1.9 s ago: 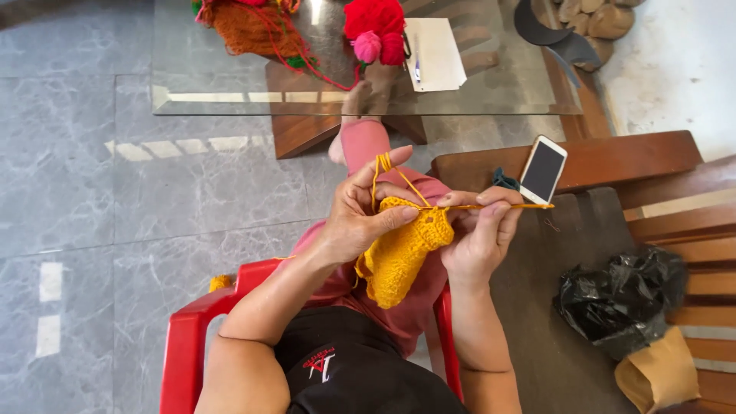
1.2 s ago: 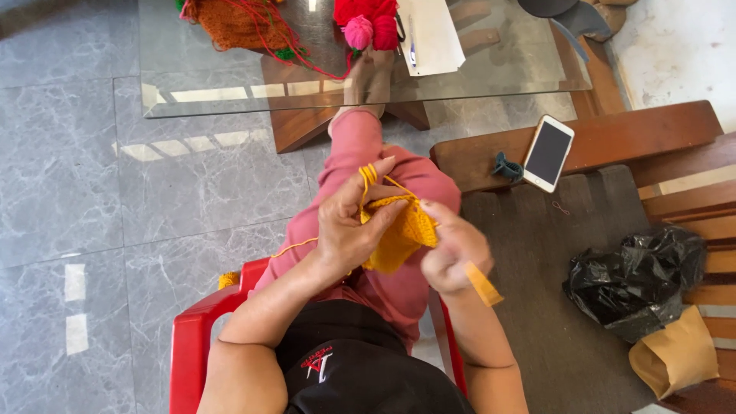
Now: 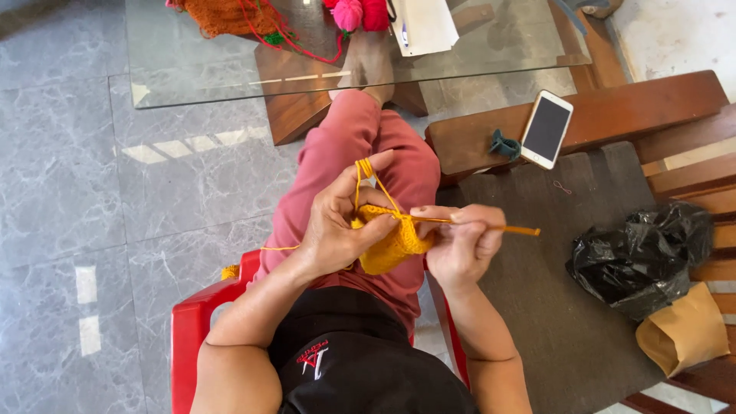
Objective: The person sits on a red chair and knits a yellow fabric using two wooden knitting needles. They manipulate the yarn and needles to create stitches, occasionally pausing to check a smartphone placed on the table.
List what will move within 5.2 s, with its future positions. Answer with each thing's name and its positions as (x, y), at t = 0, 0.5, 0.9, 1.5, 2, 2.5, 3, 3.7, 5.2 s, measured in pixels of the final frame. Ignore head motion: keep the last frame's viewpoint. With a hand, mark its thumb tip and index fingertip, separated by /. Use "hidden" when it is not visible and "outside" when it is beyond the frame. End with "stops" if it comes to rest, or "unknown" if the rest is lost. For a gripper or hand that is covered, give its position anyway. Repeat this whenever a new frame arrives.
yellow crocheted fabric: (389, 245) (387, 227) (369, 219) (378, 238) (405, 270) (382, 265) (356, 272) (360, 270) (354, 279)
orange crochet hook: (469, 224) (393, 198) (365, 175) (377, 208) (423, 286) (390, 270) (365, 252) (422, 217) (453, 272)
left hand: (397, 222)/(388, 157) (377, 196)/(367, 161) (345, 177)/(338, 150) (360, 204)/(354, 172) (397, 277)/(403, 253) (368, 265)/(369, 242) (342, 245)/(338, 214) (399, 220)/(388, 161) (387, 236)/(377, 188)
right hand: (481, 226)/(461, 219) (529, 138)/(516, 137) (541, 155)/(548, 165) (563, 164)/(565, 179) (368, 155)/(368, 156) (350, 187)/(358, 198) (343, 181)/(361, 193) (422, 223)/(404, 200) (457, 284)/(456, 265)

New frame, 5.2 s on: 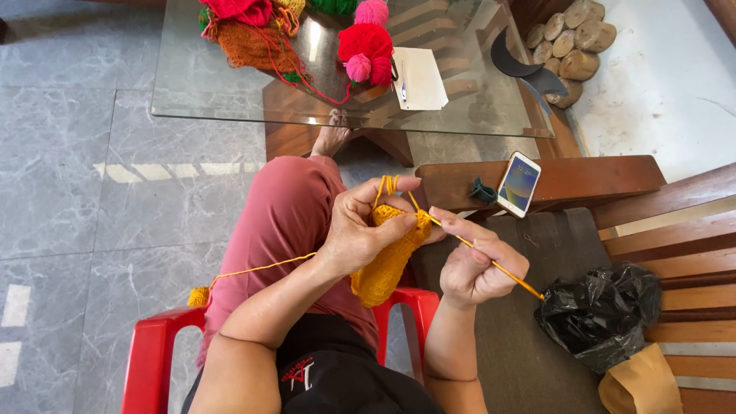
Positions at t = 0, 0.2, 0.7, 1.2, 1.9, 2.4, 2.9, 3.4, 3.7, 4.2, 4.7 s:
yellow crocheted fabric: (385, 260) (381, 264) (382, 265) (395, 252) (396, 262) (388, 267) (380, 254) (361, 267) (355, 274) (385, 267) (406, 260)
orange crochet hook: (481, 252) (481, 256) (485, 237) (463, 216) (465, 231) (458, 238) (470, 253) (474, 260) (473, 245) (471, 235) (470, 219)
left hand: (420, 223)/(415, 181) (411, 225)/(409, 191) (411, 228)/(403, 201) (420, 227)/(406, 184) (420, 232)/(366, 140) (413, 227)/(374, 144) (402, 220)/(385, 152) (394, 230)/(402, 171) (386, 233)/(408, 189) (416, 237)/(405, 177) (381, 206)/(365, 219)
right hand: (486, 260)/(482, 248) (489, 264)/(483, 253) (504, 241)/(494, 235) (482, 218)/(456, 214) (479, 235)/(461, 230) (459, 250)/(444, 227) (480, 263)/(464, 242) (479, 270)/(463, 253) (489, 249)/(464, 240) (481, 235)/(460, 227) (497, 221)/(473, 216)

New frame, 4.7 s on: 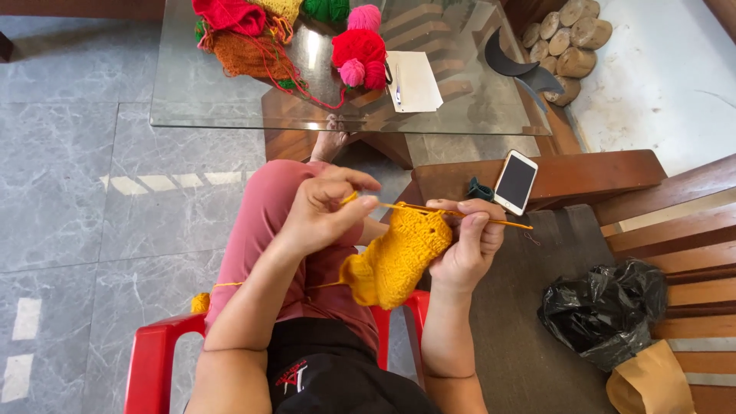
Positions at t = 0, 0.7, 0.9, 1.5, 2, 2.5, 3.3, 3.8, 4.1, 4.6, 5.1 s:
yellow crocheted fabric: (400, 258) (379, 258) (377, 260) (372, 267) (367, 266) (381, 257) (386, 250) (385, 263) (386, 261) (385, 243) (377, 255)
orange crochet hook: (462, 215) (455, 226) (454, 219) (446, 213) (458, 218) (452, 212) (428, 237) (457, 220) (465, 227) (420, 253) (446, 256)
left hand: (373, 205)/(358, 219) (400, 225)/(378, 151) (392, 224)/(378, 157) (390, 227)/(389, 167) (386, 225)/(390, 172) (402, 225)/(387, 159) (398, 230)/(385, 162) (395, 231)/(389, 172) (393, 228)/(389, 173) (381, 204)/(373, 165) (391, 218)/(382, 177)
right hand: (488, 216)/(466, 212) (464, 229)/(443, 218) (468, 221)/(448, 215) (468, 210)/(457, 196) (476, 215)/(468, 199) (472, 210)/(461, 202) (412, 237)/(411, 219) (490, 222)/(466, 214) (494, 232)/(471, 226) (403, 259)/(410, 237) (458, 272)/(446, 249)

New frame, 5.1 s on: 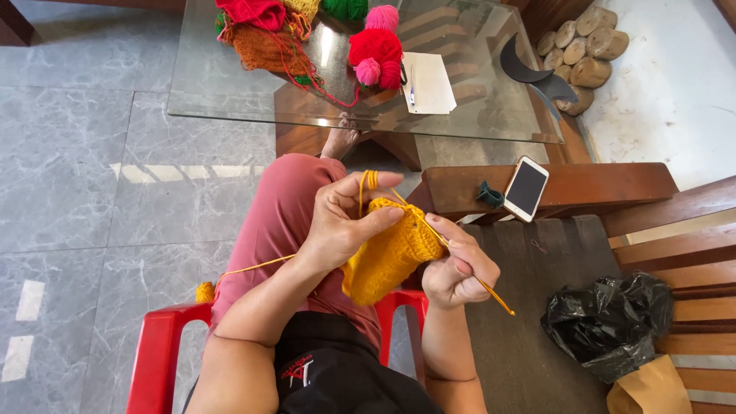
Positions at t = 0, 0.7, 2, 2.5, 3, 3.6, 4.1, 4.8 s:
yellow crocheted fabric: (389, 253) (404, 261) (381, 260) (376, 263) (389, 262) (396, 263) (389, 263) (368, 260)
orange crochet hook: (458, 258) (476, 228) (469, 259) (481, 244) (453, 231) (461, 236) (451, 239) (467, 253)
left hand: (405, 218)/(398, 177) (404, 215)/(398, 175) (410, 227)/(404, 171) (402, 229)/(396, 193) (416, 230)/(406, 188) (399, 273)/(392, 147) (418, 235)/(382, 144) (390, 219)/(383, 145)
right hand: (470, 274)/(458, 252) (506, 232)/(478, 225) (481, 271)/(467, 254) (502, 251)/(479, 246) (465, 239)/(443, 227) (478, 241)/(456, 233) (453, 253)/(441, 230) (476, 263)/(459, 249)

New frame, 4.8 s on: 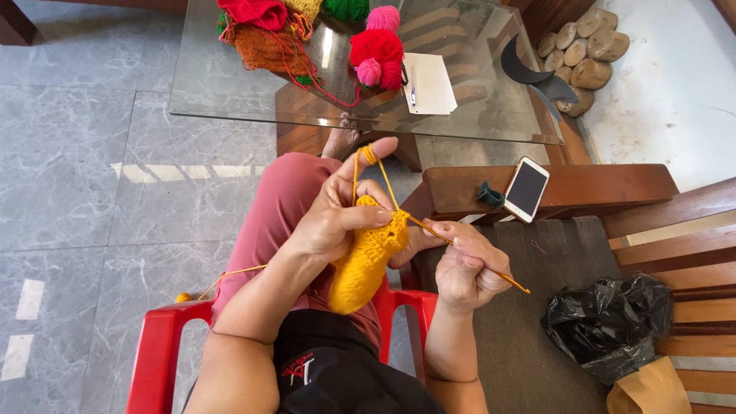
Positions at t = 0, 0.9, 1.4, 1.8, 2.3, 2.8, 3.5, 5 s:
yellow crocheted fabric: (368, 259) (391, 260) (394, 265) (388, 264) (370, 268) (356, 271) (401, 255) (386, 256)
orange crochet hook: (467, 252) (456, 248) (434, 240) (458, 249) (474, 260) (469, 261) (461, 242) (468, 224)
left hand: (391, 218)/(384, 144) (411, 229)/(379, 149) (418, 234)/(384, 153) (402, 224)/(376, 147) (393, 228)/(396, 164) (386, 238)/(410, 184) (408, 228)/(409, 179) (407, 229)/(404, 191)
right hand: (476, 262)/(459, 248) (447, 253)/(436, 235) (425, 254)/(425, 234) (465, 262)/(448, 241) (488, 271)/(467, 253) (482, 276)/(459, 258) (468, 230)/(455, 227) (497, 229)/(470, 222)

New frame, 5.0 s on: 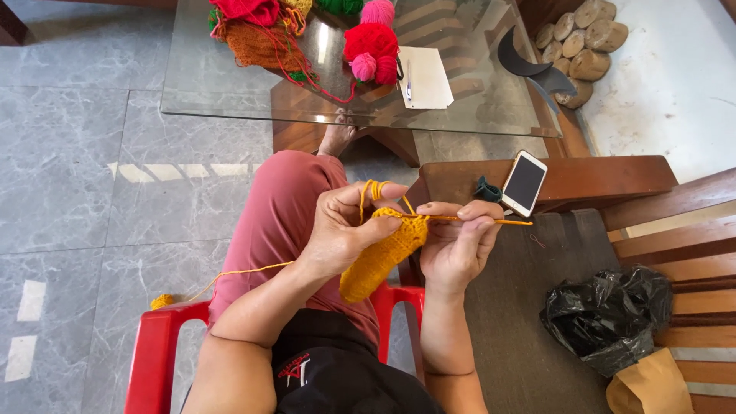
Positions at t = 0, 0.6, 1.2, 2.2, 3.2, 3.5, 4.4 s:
orange crochet hook: (465, 220) (469, 233) (433, 246) (473, 255) (455, 227) (474, 243) (485, 254)
left hand: (402, 226)/(399, 188) (398, 223)/(401, 197) (404, 214)/(398, 176) (388, 203)/(384, 207) (422, 228)/(378, 140) (415, 227)/(374, 140) (412, 231)/(379, 143)
right hand: (494, 225)/(467, 218) (491, 242)/(470, 235) (423, 258)/(431, 237) (492, 265)/(473, 253) (465, 236)/(448, 220) (486, 252)/(464, 234) (492, 258)/(473, 245)

